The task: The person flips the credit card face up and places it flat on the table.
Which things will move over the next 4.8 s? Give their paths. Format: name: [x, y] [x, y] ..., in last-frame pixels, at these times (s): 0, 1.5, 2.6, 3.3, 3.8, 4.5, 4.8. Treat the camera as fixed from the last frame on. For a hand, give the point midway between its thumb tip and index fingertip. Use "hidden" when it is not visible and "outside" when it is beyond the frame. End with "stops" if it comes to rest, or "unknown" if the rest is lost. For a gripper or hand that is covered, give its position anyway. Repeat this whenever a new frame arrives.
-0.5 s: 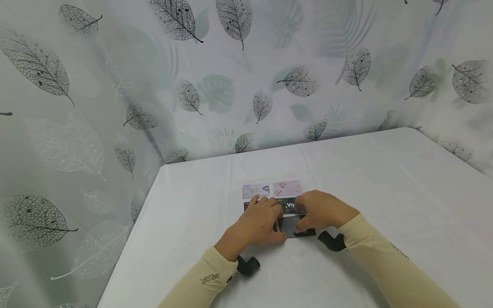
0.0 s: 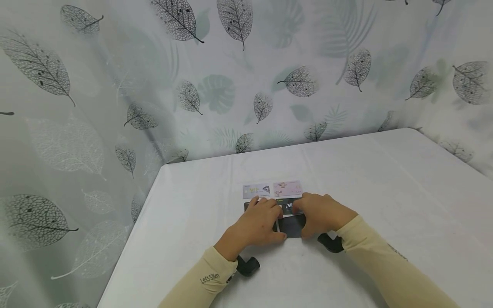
black credit card: [293, 226] [285, 217] [286, 210] [289, 203] [291, 204] [286, 210] [286, 211]
left hand: [285, 228] [286, 217] [288, 210] [291, 213] [289, 216] [285, 216] [284, 216]
right hand: [303, 227] [293, 222] [287, 211] [285, 207] [289, 207] [295, 211] [296, 213]

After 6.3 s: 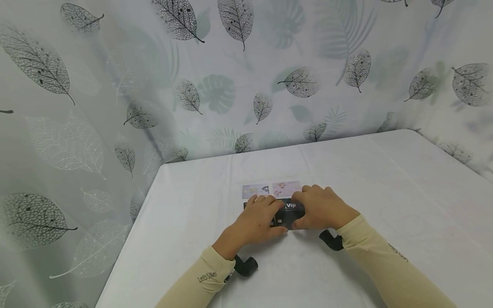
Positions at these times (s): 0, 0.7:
left hand: [288, 217] [278, 204]
right hand: [296, 215] [293, 201]

